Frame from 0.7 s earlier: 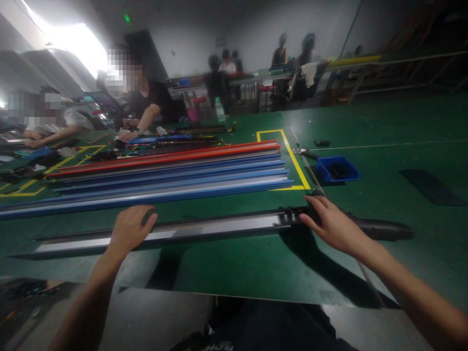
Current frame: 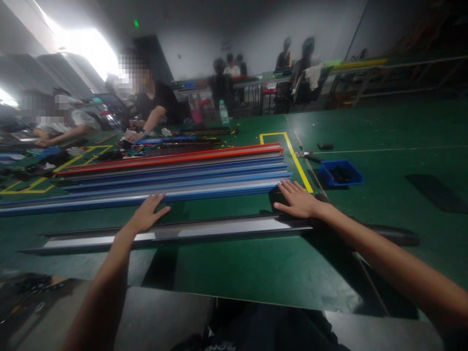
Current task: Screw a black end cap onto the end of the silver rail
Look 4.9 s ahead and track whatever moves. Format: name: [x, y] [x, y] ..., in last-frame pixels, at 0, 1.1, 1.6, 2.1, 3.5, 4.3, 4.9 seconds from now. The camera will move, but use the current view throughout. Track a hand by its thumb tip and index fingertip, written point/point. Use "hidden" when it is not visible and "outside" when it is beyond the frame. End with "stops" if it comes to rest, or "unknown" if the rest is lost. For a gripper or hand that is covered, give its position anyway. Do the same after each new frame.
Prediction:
blue rail with shiny silver channel: [146, 196] [146, 196] [146, 196] [146, 196] [184, 200] [188, 204] [188, 207]
left hand: [168, 207]/[163, 194] [165, 208]/[161, 196] [164, 209]/[160, 198] [163, 208]/[159, 199] [161, 207]/[156, 205] [159, 205]/[152, 211] [157, 206]/[149, 213]
right hand: [274, 205]/[276, 184] [276, 206]/[276, 185] [277, 206]/[277, 186] [278, 205]/[278, 186] [279, 203]/[277, 192] [279, 203]/[282, 204] [279, 202]/[284, 208]

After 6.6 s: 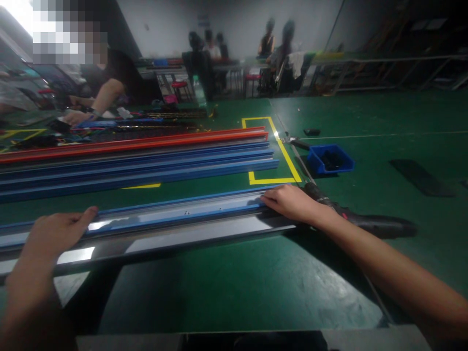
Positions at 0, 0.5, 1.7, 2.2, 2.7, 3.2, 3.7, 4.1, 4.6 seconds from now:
left hand: [95, 210]/[85, 221] [96, 210]/[90, 221] [139, 185]/[137, 176] [139, 184]/[136, 177] [138, 185]/[135, 180] [136, 185]/[134, 182] [133, 185]/[132, 182] stops
right hand: [261, 200]/[267, 205] [261, 199]/[267, 205] [271, 168]/[266, 161] [271, 172]/[265, 160] [272, 170]/[267, 166] [272, 170]/[267, 169] [271, 173]/[266, 170] [272, 176]/[266, 171] [275, 177]/[267, 176]

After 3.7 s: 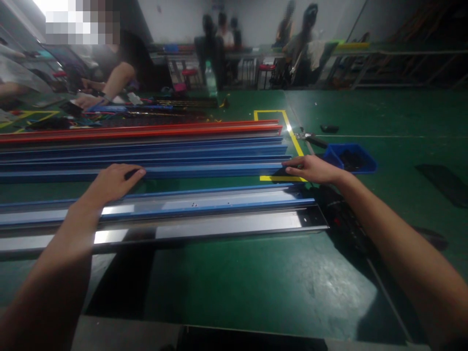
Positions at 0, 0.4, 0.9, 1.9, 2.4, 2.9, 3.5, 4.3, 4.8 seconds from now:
blue rail: [148, 171] [152, 170] [153, 170] [155, 173] [155, 175] [154, 177] [155, 177] [156, 179] [155, 182]
left hand: [143, 172]/[141, 169] [142, 172]/[140, 170] [142, 174]/[139, 171] [145, 176]/[139, 177] [144, 176]/[139, 178] [143, 177]/[137, 181] [144, 176]/[132, 185] stops
right hand: [285, 170]/[279, 166] [286, 173]/[279, 168] [289, 175]/[280, 173] [288, 179]/[281, 177] [289, 179]/[282, 178] [290, 179]/[282, 179] [290, 181]/[283, 180] stops

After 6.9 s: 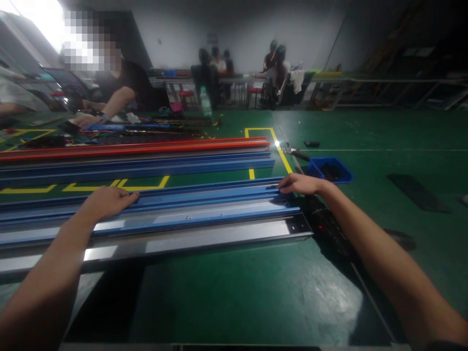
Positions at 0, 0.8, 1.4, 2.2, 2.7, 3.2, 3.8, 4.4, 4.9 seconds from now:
left hand: [140, 194]/[131, 203] [152, 180]/[139, 187] [164, 172]/[161, 168] [165, 172]/[161, 168] [165, 172]/[161, 170] [164, 171]/[161, 172] [161, 172]/[161, 172] [159, 173]/[159, 173] [158, 173]/[157, 173]
right hand: [281, 192]/[276, 194] [284, 172]/[277, 176] [266, 164]/[262, 160] [264, 167]/[263, 160] [265, 167]/[263, 163] [266, 168]/[264, 164] [265, 171]/[263, 167] [265, 173]/[262, 167] [264, 172]/[263, 172]

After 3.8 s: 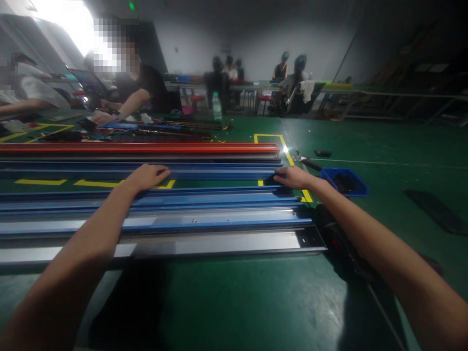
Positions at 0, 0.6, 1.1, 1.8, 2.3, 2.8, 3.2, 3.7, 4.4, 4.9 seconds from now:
blue rail: [149, 172] [151, 174] [150, 174] [150, 175] [151, 176] [152, 175] [155, 176] stops
left hand: [170, 172]/[169, 172] [168, 173]/[167, 173] [166, 173]/[165, 173] [165, 175]/[165, 176] [165, 177]/[163, 177] stops
right hand: [274, 178]/[272, 174] [274, 180]/[271, 173] [273, 179]/[272, 179] [272, 179]/[286, 188] [272, 181]/[286, 189] [271, 182]/[282, 188] [272, 183]/[284, 188] stops

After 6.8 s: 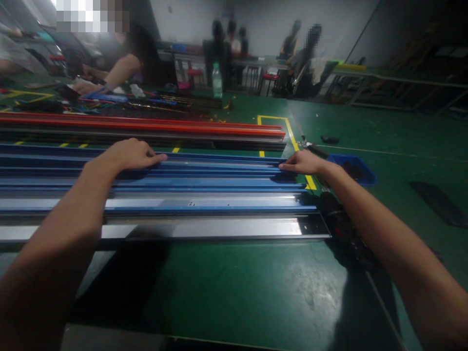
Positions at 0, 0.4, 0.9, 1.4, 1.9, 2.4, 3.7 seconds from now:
dark-sided silver rail: [143, 135] [143, 135] [143, 135] [143, 135] [143, 135] [143, 135] [151, 143]
left hand: [168, 157]/[153, 162] [168, 159]/[150, 166] [167, 160]/[153, 170] [162, 145]/[156, 148] [166, 149]/[161, 149] [165, 149]/[160, 151] [163, 149]/[157, 139]
right hand: [277, 167]/[293, 174] [277, 168]/[292, 174] [278, 168]/[292, 174] [286, 146]/[287, 135] [281, 147]/[278, 140] [281, 142]/[276, 141] [279, 148]/[283, 159]

